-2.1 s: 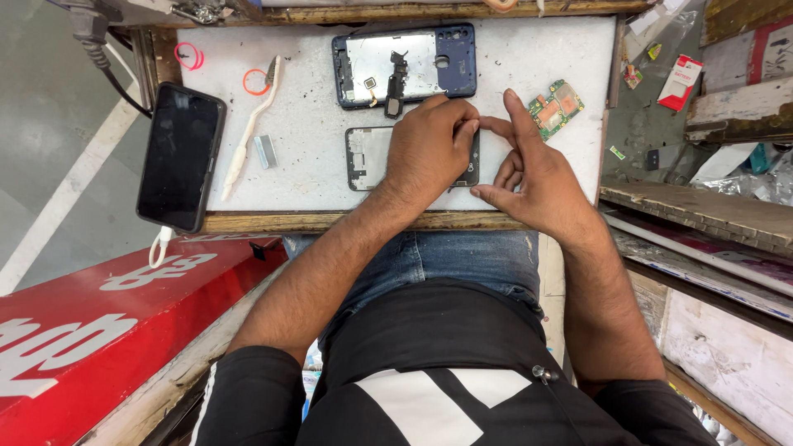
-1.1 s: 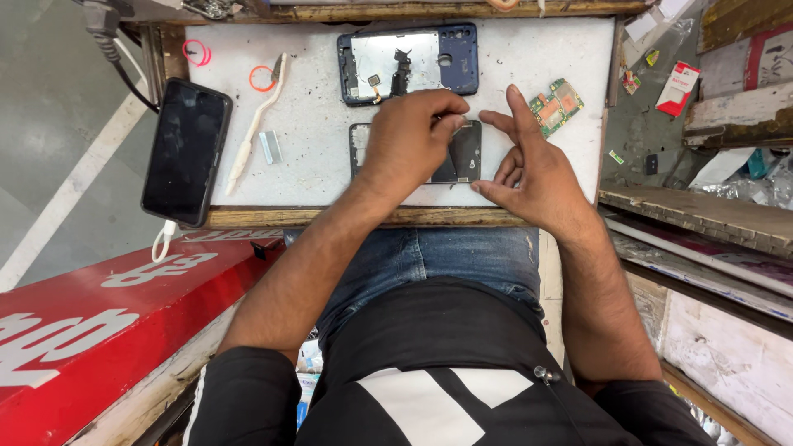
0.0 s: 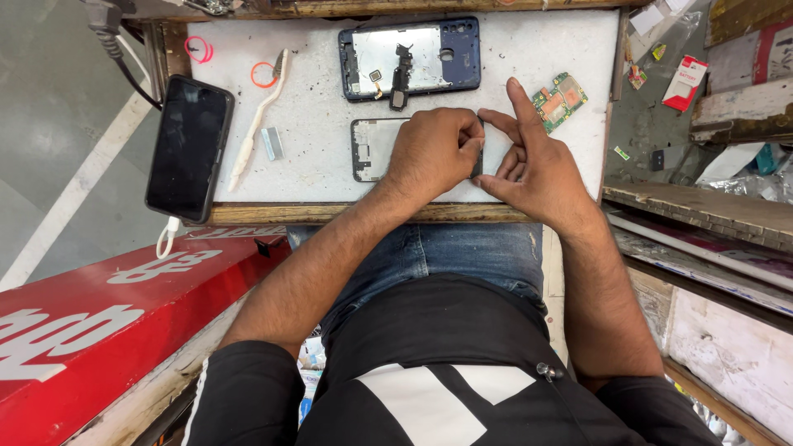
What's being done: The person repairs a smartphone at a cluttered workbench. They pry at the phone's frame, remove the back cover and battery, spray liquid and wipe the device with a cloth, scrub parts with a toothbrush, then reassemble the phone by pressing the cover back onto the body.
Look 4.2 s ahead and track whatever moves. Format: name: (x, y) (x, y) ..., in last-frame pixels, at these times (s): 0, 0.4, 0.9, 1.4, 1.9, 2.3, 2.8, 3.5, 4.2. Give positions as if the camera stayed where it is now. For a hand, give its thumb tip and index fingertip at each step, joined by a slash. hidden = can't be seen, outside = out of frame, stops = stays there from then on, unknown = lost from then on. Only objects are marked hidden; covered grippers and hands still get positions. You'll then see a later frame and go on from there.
left hand: (480, 144)/(477, 143) (482, 146)/(477, 148) (480, 155)/(476, 161) (481, 164)/(480, 168) (478, 161)/(479, 154) (477, 161)/(475, 157) (479, 164)/(475, 161) (479, 166)/(477, 168) (479, 172)/(476, 174)
right hand: (483, 182)/(517, 79) (485, 179)/(517, 78) (489, 179)/(515, 83) (490, 183)/(511, 88) (487, 188)/(506, 94) stops

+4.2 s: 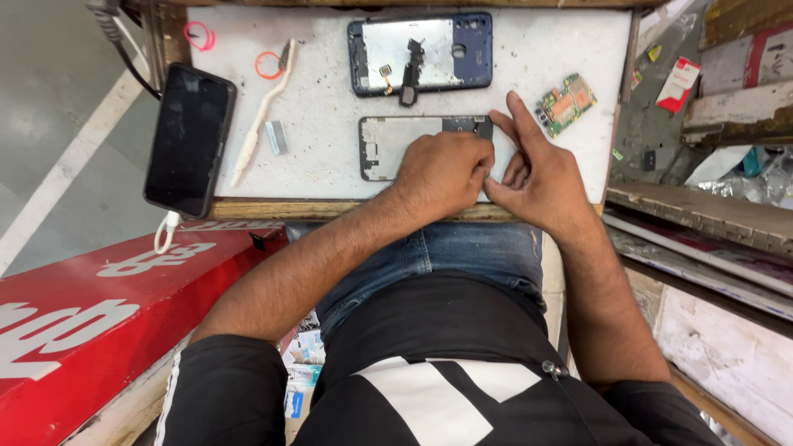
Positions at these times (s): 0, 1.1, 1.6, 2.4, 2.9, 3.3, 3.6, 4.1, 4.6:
white toothbrush: (261, 111) (261, 111) (261, 111) (266, 114) (382, 130) (417, 164) (430, 182) (457, 207) (455, 209)
small thin razor blade piece: hidden hidden (389, 154) (316, 143) stops
left hand: (482, 170)/(479, 172) (487, 172)/(484, 172) (385, 156)/(383, 156) (273, 125)/(252, 113) (354, 165)/(355, 151) (402, 187)/(400, 162) (419, 202)/(421, 169) (434, 249)/(463, 193) (449, 238)/(470, 184)
right hand: (494, 182)/(516, 93) (492, 183)/(513, 93) (507, 189)/(497, 160) (497, 184)/(494, 164) (495, 181)/(499, 153) (495, 181)/(496, 171) (492, 191)/(498, 178) (528, 168)/(507, 104) (532, 169)/(510, 95)

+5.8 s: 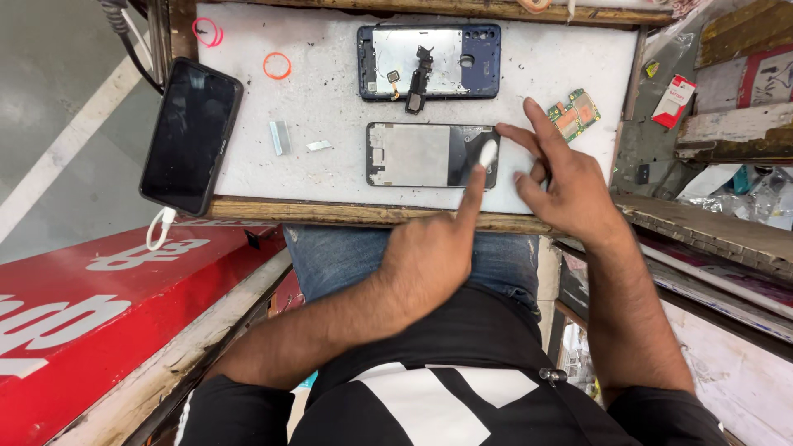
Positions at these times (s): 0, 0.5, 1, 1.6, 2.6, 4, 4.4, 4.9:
phone display panel with grey and black back: (432, 155) (435, 151) (437, 151) (441, 151) (437, 163) (424, 171) (431, 177) (436, 176)
white toothbrush: (470, 198) (478, 173) (475, 215) (466, 221) (254, 112) stops
small thin razor blade piece: (320, 145) (320, 145) (320, 145) (320, 145) (343, 143) hidden hidden hidden
left hand: (458, 238)/(472, 169) (477, 210)/(485, 144) (470, 240)/(485, 177) (452, 252)/(480, 187) (348, 148)/(341, 135) (499, 200)/(492, 176) (410, 154)/(417, 146) (381, 139)/(378, 115)
right hand: (519, 181)/(531, 97) (495, 190)/(539, 96) (491, 193)/(528, 95) (502, 194)/(534, 96) (497, 199)/(552, 115) (465, 221)/(478, 175) (470, 218)/(480, 165) (475, 212)/(479, 163)

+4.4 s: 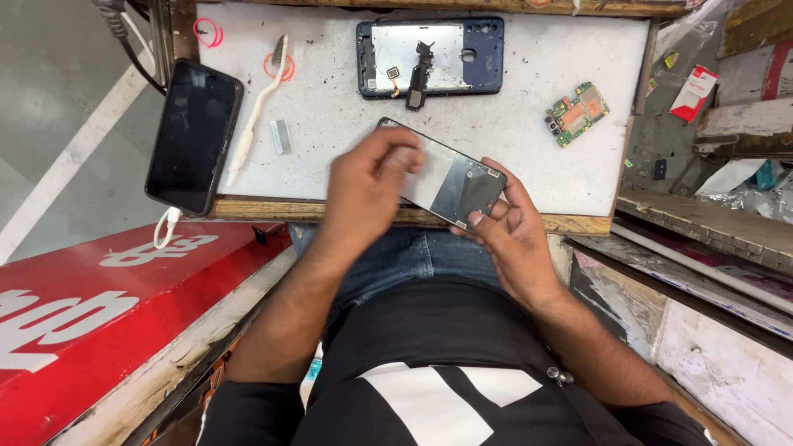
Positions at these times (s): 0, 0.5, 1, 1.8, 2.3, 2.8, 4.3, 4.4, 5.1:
phone display panel with grey and black back: (435, 175) (440, 174) (437, 175) (429, 168) (436, 175) (431, 159) (444, 114) (446, 111) (436, 113)
left hand: (412, 152)/(420, 144) (384, 137)/(381, 112) (379, 126)/(377, 115) (495, 197)/(487, 193) (409, 131)/(405, 135) (475, 187)/(473, 177) (434, 58)/(429, 49) (439, 61)/(435, 53) (461, 122)/(459, 114)
right hand: (474, 217)/(485, 163) (479, 211)/(484, 160) (476, 213)/(485, 162) (471, 214)/(485, 165) (469, 215)/(480, 166) (471, 210)/(483, 159) (461, 121)/(464, 83) (460, 123)/(465, 86) (460, 131)/(480, 73)

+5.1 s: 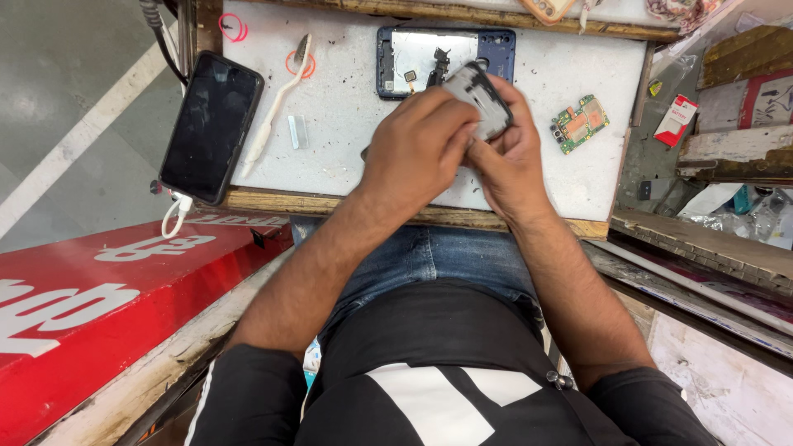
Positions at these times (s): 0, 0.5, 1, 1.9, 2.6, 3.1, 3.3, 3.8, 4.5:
phone display panel with grey and black back: (445, 120) (425, 137) (424, 138) (427, 137) (436, 132) (431, 134) (434, 134) (448, 144) (463, 155)
left hand: (471, 129)/(469, 121) (460, 120)/(456, 107) (483, 118)/(478, 108) (461, 114)/(454, 123) (463, 108)/(458, 116) (359, 108)/(354, 119) (356, 106)/(348, 116) (293, 55)/(283, 60) (295, 133)/(282, 115)
right hand: (468, 138)/(488, 84) (467, 135)/(461, 86) (468, 138)/(463, 92) (467, 144)/(467, 94) (473, 139)/(474, 91) (467, 141)/(465, 96) (472, 139)/(468, 92) (487, 150)/(489, 107) (501, 159)/(513, 126)

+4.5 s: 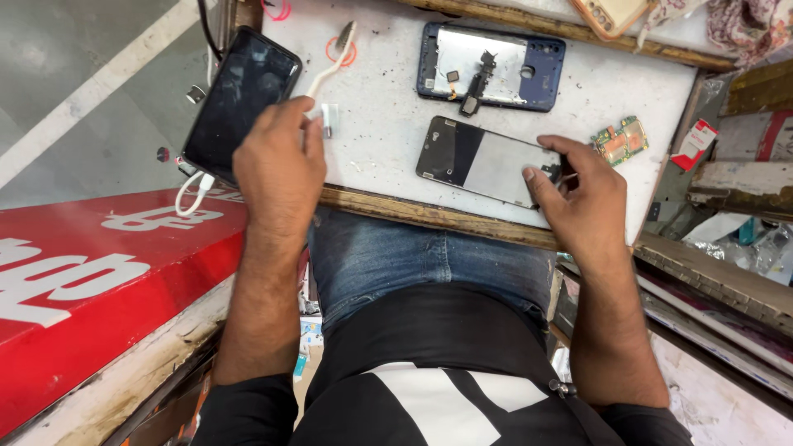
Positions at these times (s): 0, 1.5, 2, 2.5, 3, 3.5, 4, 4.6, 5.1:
phone display panel with grey and black back: (488, 162) (559, 130) (557, 142) (562, 134) (568, 125) (583, 114) (576, 130) (618, 114) (619, 125)
floral patterned cloth rag: (747, 27) (747, 27) (623, 100) (543, 146) (488, 179) (511, 204) (552, 122) (499, 204) (473, 182)
left hand: (321, 120)/(310, 101) (395, 79)/(391, 57) unknown
right hand: (526, 171)/(543, 139) (648, 107)/(547, 85) (646, 106)/(567, 71) (631, 105)/(540, 86) (658, 87)/(582, 50) (710, 83)/(633, 20) (692, 89)/(617, 45) (742, 119)/(686, 32) (760, 117)/(699, 38)

